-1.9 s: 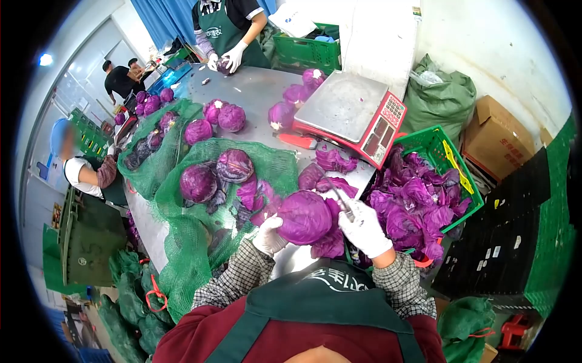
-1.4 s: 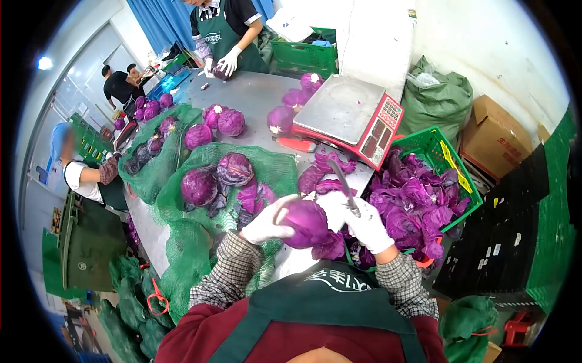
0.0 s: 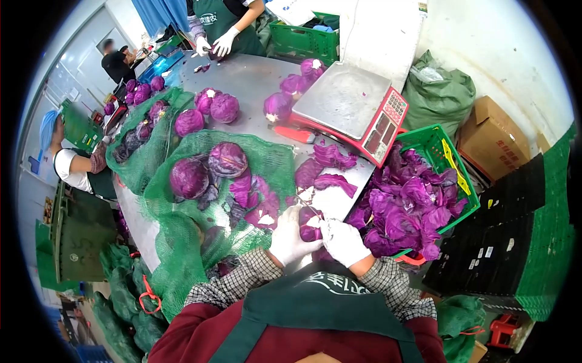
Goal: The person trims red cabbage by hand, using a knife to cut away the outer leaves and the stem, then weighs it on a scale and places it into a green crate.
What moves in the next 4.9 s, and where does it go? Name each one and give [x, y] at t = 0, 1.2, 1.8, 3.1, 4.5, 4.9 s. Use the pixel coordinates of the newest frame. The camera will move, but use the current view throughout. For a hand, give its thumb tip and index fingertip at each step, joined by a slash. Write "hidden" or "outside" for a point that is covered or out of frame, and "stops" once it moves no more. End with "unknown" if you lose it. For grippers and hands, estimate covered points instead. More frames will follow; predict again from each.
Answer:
curved knife: [320, 218] [411, 192] [380, 195] [315, 234] [335, 208] [339, 206]
trimmed red cabbage: [307, 227] [288, 239] [288, 238] [296, 234] [268, 217] [284, 203]
left hand: [320, 242]/[297, 204] [288, 238]/[275, 217] [277, 232]/[284, 213] [307, 241]/[289, 217] [246, 211]/[276, 201] [264, 194]/[288, 193]
right hand: [324, 226]/[320, 224] [402, 208]/[406, 201] [368, 216]/[370, 215] [322, 242]/[321, 233] [336, 226]/[329, 221] [339, 228]/[333, 222]

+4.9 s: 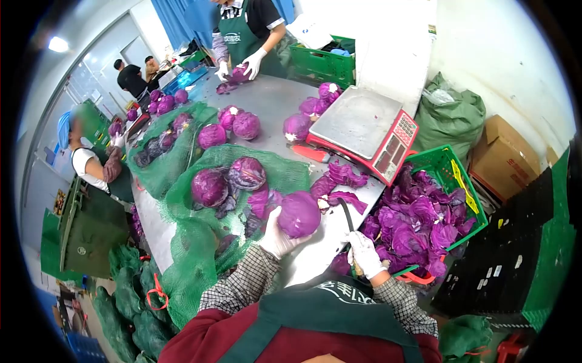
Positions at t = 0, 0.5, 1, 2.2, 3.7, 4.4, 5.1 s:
curved knife: [349, 221] [370, 241] [360, 233] [349, 186] [351, 193] [357, 188] [345, 237]
trimmed red cabbage: [298, 214] [355, 123] [350, 117] [298, 79] [306, 94] stops
red cabbage with dark outer leaves: hidden hidden hidden hidden [188, 245] [252, 224] [298, 219]
green mesh sack: [216, 225] [216, 225] [216, 225] [216, 225] [213, 251] [212, 230] [212, 230]
left hand: [280, 204]/[302, 206] [355, 115]/[345, 115] [328, 83]/[328, 86] [309, 84]/[288, 73] [169, 259]/[160, 263] [263, 234]/[245, 210] [308, 238]/[293, 197]
right hand: [349, 241]/[343, 236] [369, 254]/[363, 253] [357, 258]/[355, 243] [345, 203]/[347, 198] [352, 200]/[346, 204] [356, 202]/[351, 203] [341, 262]/[338, 260]

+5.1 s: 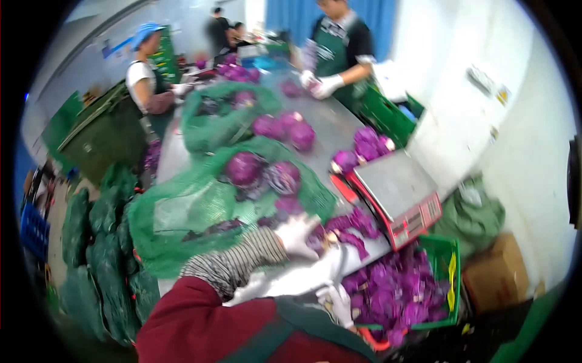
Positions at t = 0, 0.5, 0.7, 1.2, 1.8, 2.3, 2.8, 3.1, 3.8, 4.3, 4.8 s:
curved knife: [340, 272] [325, 264] [320, 256] [325, 240] [334, 241] [344, 249] [396, 263] [428, 278] [352, 245] [359, 243] [418, 275]
red cabbage with dark outer leaves: [310, 238] [306, 237] [306, 234] [311, 232] [313, 244] [327, 254] [312, 254] [324, 246] [341, 246] [321, 255] [317, 250]
left hand: [311, 258]/[316, 218] [308, 255]/[303, 213] [311, 250]/[304, 211] [320, 242]/[307, 208] [314, 266]/[304, 222] [331, 273]/[326, 230] [300, 272]/[300, 232] [316, 269]/[327, 225] [342, 268]/[344, 228] [309, 272]/[316, 234] [322, 240]/[309, 229]
right hand: [326, 291]/[324, 288] [321, 269]/[324, 263] [318, 267]/[321, 263] [326, 251]/[330, 253] [327, 256]/[334, 243] [343, 264]/[349, 251] [387, 271]/[383, 272] [413, 285]/[425, 279] [348, 261]/[357, 250] [354, 257]/[358, 250] [407, 282]/[422, 280]

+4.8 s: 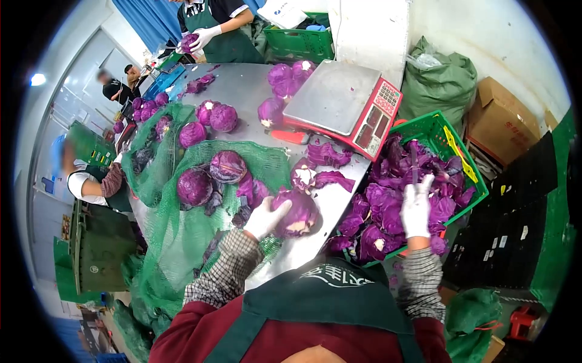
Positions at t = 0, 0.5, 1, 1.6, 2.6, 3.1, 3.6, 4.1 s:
curved knife: [415, 174] [311, 198] [325, 192] [374, 178] [310, 222] [349, 192] [308, 216] [310, 210]
red cabbage with dark outer leaves: [294, 214] [294, 210] [284, 224] [303, 218] [297, 227] [280, 225] [287, 227] [296, 239]
left hand: [287, 203]/[274, 199] [287, 194]/[270, 197] [280, 235]/[261, 207] [312, 243]/[292, 194] [309, 250]/[290, 206] [286, 249]/[261, 210] [294, 244]/[273, 209] [299, 258]/[284, 216]
right hand: [406, 188]/[423, 176] [312, 215]/[318, 194] [322, 211]/[328, 196] [367, 199]/[379, 179] [305, 231]/[307, 207] [340, 206]/[344, 190] [306, 223]/[306, 215] [312, 223]/[316, 214]

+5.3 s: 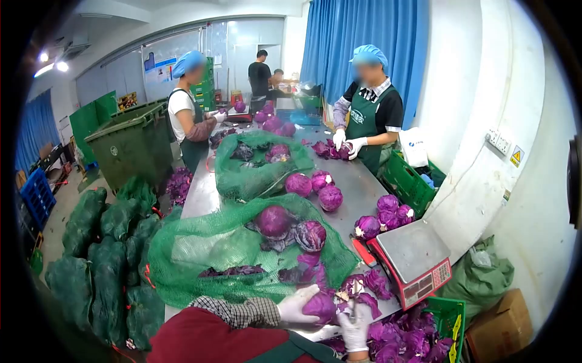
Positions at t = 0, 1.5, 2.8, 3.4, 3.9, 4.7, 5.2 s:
curved knife: [351, 301] [329, 307] [356, 304] [359, 299] [360, 298] [348, 300] [348, 305]
red cabbage with dark outer leaves: [319, 307] [314, 300] [339, 308] [340, 303] [331, 309] [334, 300] [332, 298]
left hand: [317, 318]/[316, 287] [316, 302]/[310, 281] [330, 322]/[338, 287] [337, 320]/[338, 284] [327, 326]/[332, 295] [326, 318]/[330, 280] [326, 312]/[327, 276]
right hand: [339, 317]/[349, 306] [324, 311]/[325, 298] [342, 316]/[356, 301] [356, 307]/[359, 298] [354, 307]/[354, 306] [337, 315]/[348, 304] [342, 312]/[346, 308]

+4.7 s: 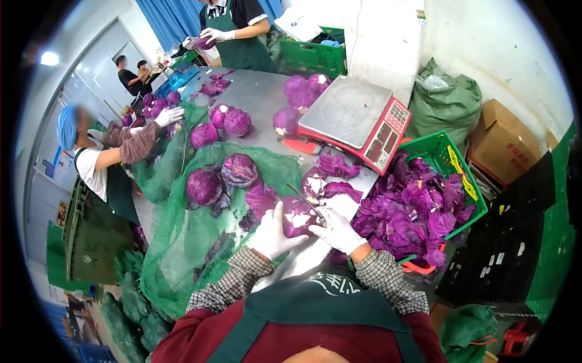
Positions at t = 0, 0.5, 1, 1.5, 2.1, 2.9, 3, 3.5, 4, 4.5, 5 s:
curved knife: [311, 207] [316, 211] [400, 177] [322, 207] [323, 211] [430, 178] [413, 181] [331, 203] [336, 206] [371, 193] [332, 210]
red cabbage with dark outer leaves: [296, 217] [294, 216] [288, 218] [299, 216] [314, 219] [285, 226] [290, 223] [291, 224] [293, 224] [291, 225] [308, 232]
bright purple cabbage leaf: hidden hidden hidden hidden hidden hidden hidden hidden [297, 216] [344, 214] hidden
left hand: [304, 239]/[277, 201] [299, 234]/[273, 198] [285, 235]/[269, 204] [294, 241]/[277, 204] [331, 234]/[307, 195] [294, 247]/[261, 211] [296, 236]/[269, 206] [270, 206]/[304, 210] [277, 238]/[284, 209] [292, 251]/[280, 202] [304, 257]/[302, 213]
right hand: [311, 230]/[315, 210] [316, 222]/[318, 214] [385, 201]/[395, 186] [313, 226]/[320, 215] [328, 227]/[333, 212] [416, 194]/[432, 182] [401, 199]/[416, 184] [321, 228]/[323, 204] [320, 230]/[322, 210] [364, 217]/[362, 206] [326, 232]/[326, 220]

